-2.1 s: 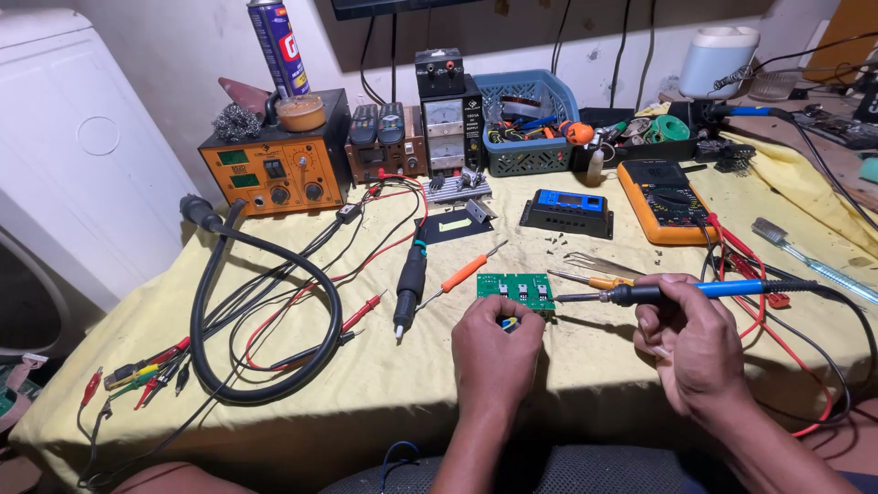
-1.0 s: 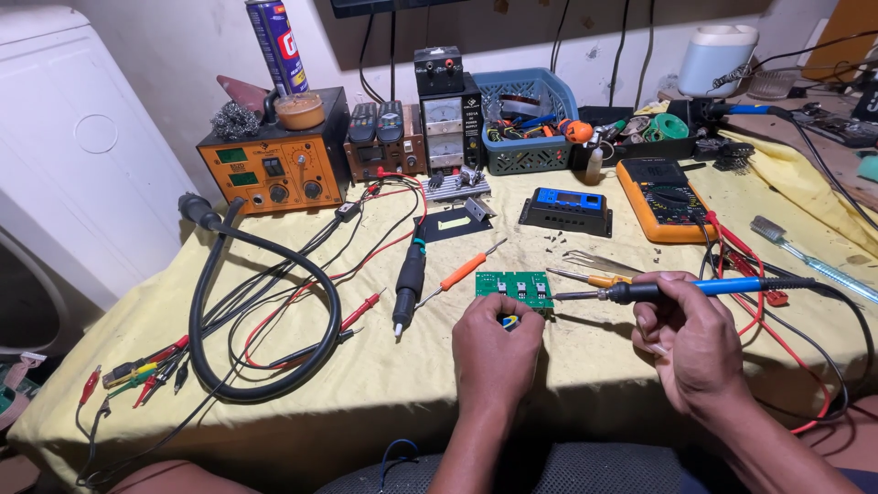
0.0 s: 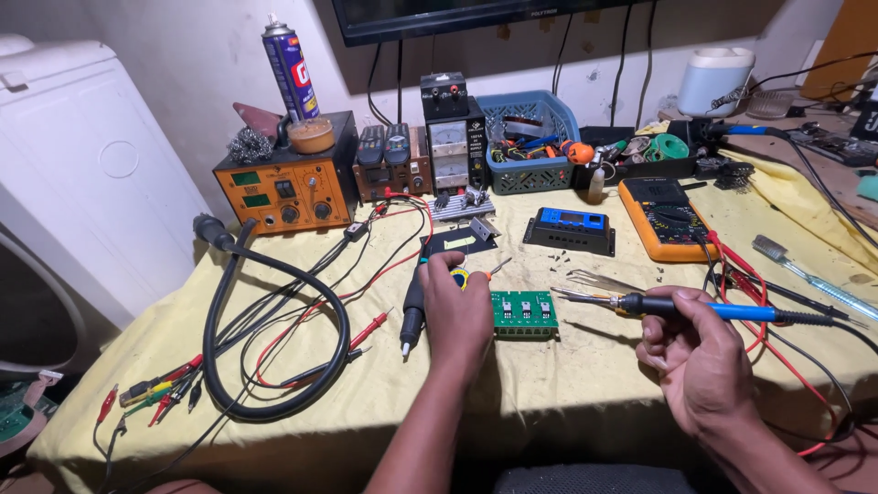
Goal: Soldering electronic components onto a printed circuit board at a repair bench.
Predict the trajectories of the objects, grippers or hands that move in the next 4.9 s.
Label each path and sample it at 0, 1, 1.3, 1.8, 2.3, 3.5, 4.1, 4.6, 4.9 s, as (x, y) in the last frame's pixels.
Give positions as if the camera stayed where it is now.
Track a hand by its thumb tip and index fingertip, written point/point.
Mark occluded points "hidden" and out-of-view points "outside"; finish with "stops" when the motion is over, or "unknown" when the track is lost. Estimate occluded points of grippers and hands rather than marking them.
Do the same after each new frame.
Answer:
blue and black soldering iron: (693, 309) (709, 310) (709, 308) (698, 306) (645, 293) (617, 293) stops
green circuit board: (523, 312) (546, 311) (541, 288) (523, 317) stops
blue and yellow solder wire spool: (458, 279) hidden hidden (477, 281) stops
left hand: (474, 275)/(465, 263) (552, 339)/(544, 285) (550, 307)/(520, 251) (508, 360)/(502, 288) (501, 358)/(496, 289) stops
right hand: (680, 297)/(658, 296) (691, 296)/(672, 291) (701, 294)/(677, 286) (688, 292)/(657, 289) (637, 284)/(608, 287) (607, 286)/(582, 286) (607, 285)/(582, 286) (605, 285)/(580, 288) (599, 287)/(578, 290)

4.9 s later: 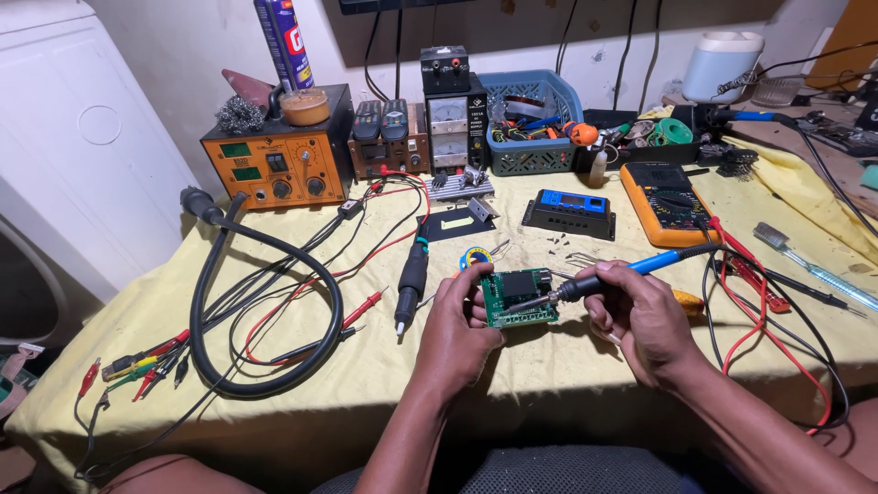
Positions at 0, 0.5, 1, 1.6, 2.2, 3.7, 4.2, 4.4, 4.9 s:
blue and black soldering iron: (615, 276) (613, 277) (612, 277) (611, 276) (615, 274) (660, 277) (662, 278) (662, 278) (676, 277)
right hand: (601, 269)/(578, 272) (600, 270)/(579, 273) (600, 271)/(580, 274) (596, 269)/(579, 275) (599, 264)/(581, 271) (651, 262)/(629, 273) (655, 266)/(633, 278) (654, 265)/(632, 277) (670, 262)/(646, 269)

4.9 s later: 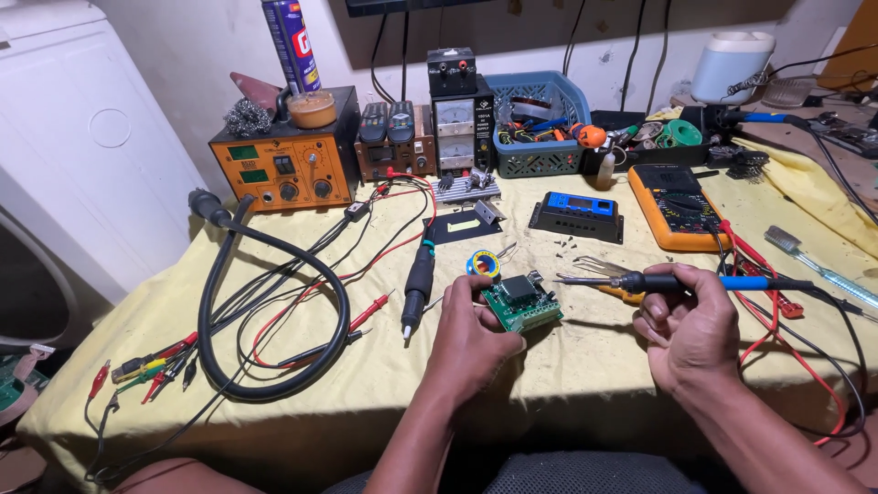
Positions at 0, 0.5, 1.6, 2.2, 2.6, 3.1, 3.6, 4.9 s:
blue and black soldering iron: (686, 283) (690, 283) (682, 359) (636, 371) (622, 361) (659, 391) (654, 391) (643, 403)
green circuit board: (521, 303) (534, 323) (520, 308) (521, 314) stops
left hand: (513, 343)/(494, 291) (531, 295)/(489, 312) (513, 293)/(499, 329) (517, 310)/(499, 337) (512, 310)/(498, 341) (508, 309)/(497, 341) (506, 310)/(495, 339) (506, 313)/(510, 347)
right hand: (679, 267)/(655, 274) (677, 270)/(650, 259) (656, 350)/(628, 323) (616, 367)/(585, 339) (600, 353)/(574, 329) (632, 382)/(598, 362) (624, 386)/(593, 368) (615, 400)/(586, 394)

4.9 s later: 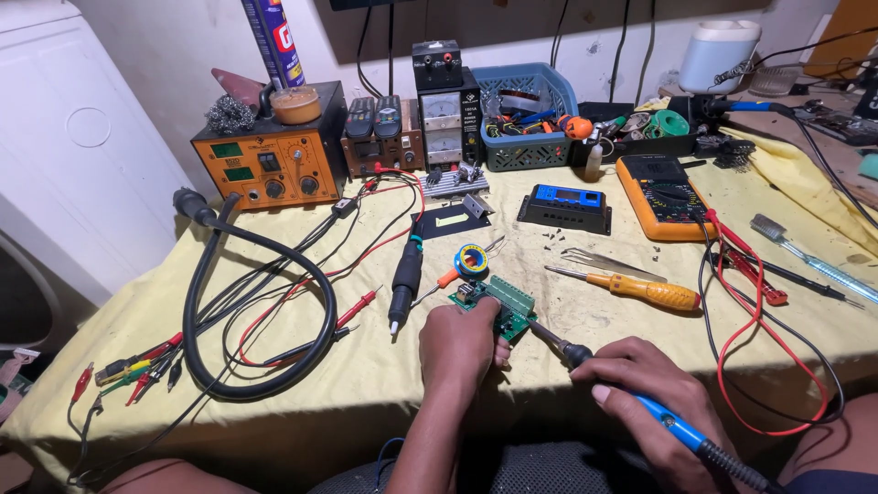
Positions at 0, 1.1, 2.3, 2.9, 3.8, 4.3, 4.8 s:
blue and black soldering iron: (627, 392) (626, 386) (635, 380) (633, 380) (635, 378) (659, 369) (677, 360)
green circuit board: (499, 306) (501, 305) (502, 306) (502, 306) (504, 305) (514, 307) (519, 301)
left hand: (492, 306)/(495, 340) (493, 307)/(494, 339) (494, 308)/(493, 337) (493, 308)/(492, 338) (496, 307)/(493, 337) (503, 301)/(497, 329) (503, 295)/(507, 323)
right hand: (600, 391)/(572, 385) (596, 377)/(569, 369) (601, 372)/(573, 361) (597, 371)/(570, 362) (604, 371)/(574, 361) (629, 361)/(598, 348) (649, 348)/(620, 326)

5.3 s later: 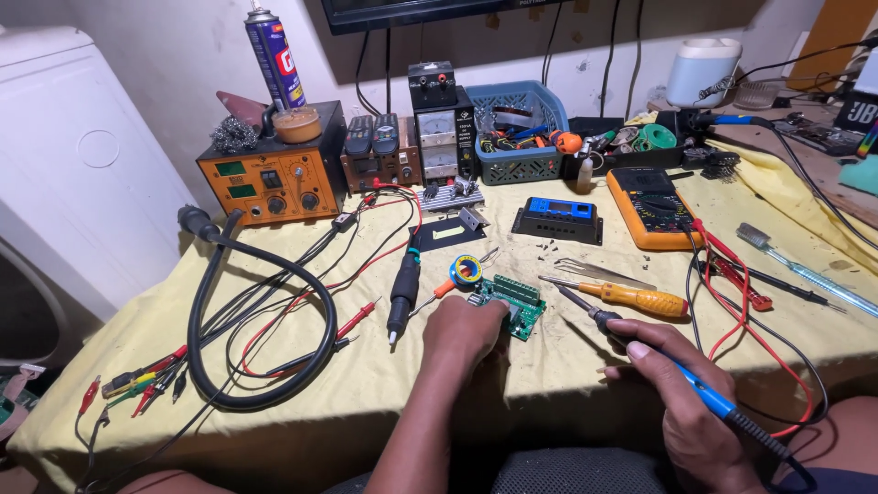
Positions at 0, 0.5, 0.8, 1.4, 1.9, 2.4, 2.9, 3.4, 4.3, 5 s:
blue and black soldering iron: (664, 362) (665, 359) (663, 356) (647, 319) (643, 304) (680, 331) (656, 339) (651, 340) stops
blue and yellow solder wire spool: (465, 270) (470, 268) (449, 247) (513, 332) (528, 344) (503, 319) (504, 314) (510, 313) stops
left hand: (499, 305)/(476, 322) (465, 265)/(457, 254) (439, 247)/(451, 234) (544, 331)/(544, 340) (563, 344)/(559, 356) (522, 323)/(520, 330) (521, 322)/(524, 329) (522, 321)/(525, 328) (522, 319)/(525, 328) (520, 320)/(519, 334)
right hand: (635, 348)/(610, 327) (639, 347)/(613, 325) (637, 341)/(614, 321) (590, 322)/(610, 290) (589, 310)/(607, 275) (646, 310)/(638, 304) (620, 320)/(613, 317) (617, 321)/(609, 318) stops

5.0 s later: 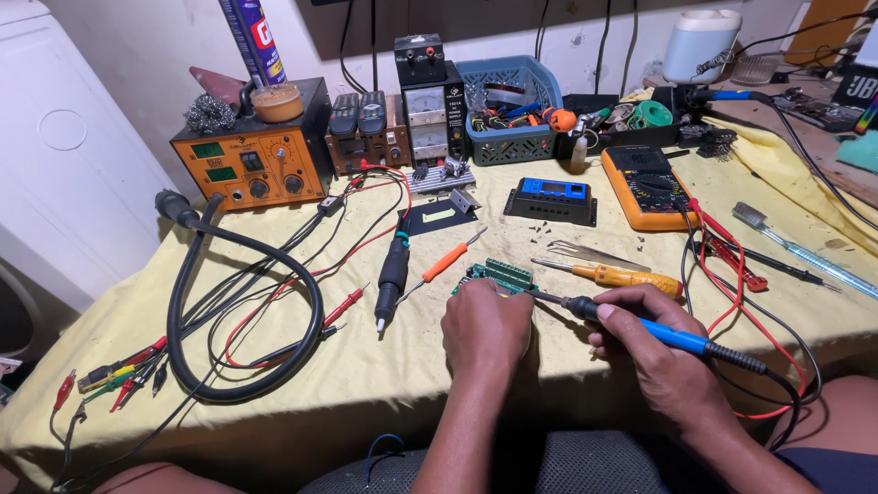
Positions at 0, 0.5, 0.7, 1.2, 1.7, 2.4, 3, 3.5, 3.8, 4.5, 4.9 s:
blue and black soldering iron: (639, 325) (637, 326) (636, 326) (636, 326) (636, 326) (636, 326) (652, 283) (653, 276) (672, 302) (654, 319) (651, 318)
blue and yellow solder wire spool: (499, 294) (498, 292) (484, 290) (471, 296) (465, 295) (449, 298) (512, 316) (515, 326) (488, 313) stops
left hand: (510, 306)/(509, 320) (511, 297)/(491, 285) (498, 293)/(501, 300) (496, 277)/(497, 299) (484, 286)/(487, 299) (474, 271)/(482, 275) (556, 303)/(558, 309) (564, 316)/(553, 329) (513, 299)/(516, 313) (508, 311)/(516, 321) (508, 310)/(516, 319)
right hand: (603, 307)/(596, 303) (602, 309)/(593, 304) (601, 310)/(591, 304) (599, 311)/(592, 304) (600, 311)/(593, 304) (599, 312)/(592, 304) (591, 290)/(616, 248) (595, 291)/(618, 242) (643, 275)/(632, 265) (615, 297)/(608, 299) (612, 298)/(605, 299)

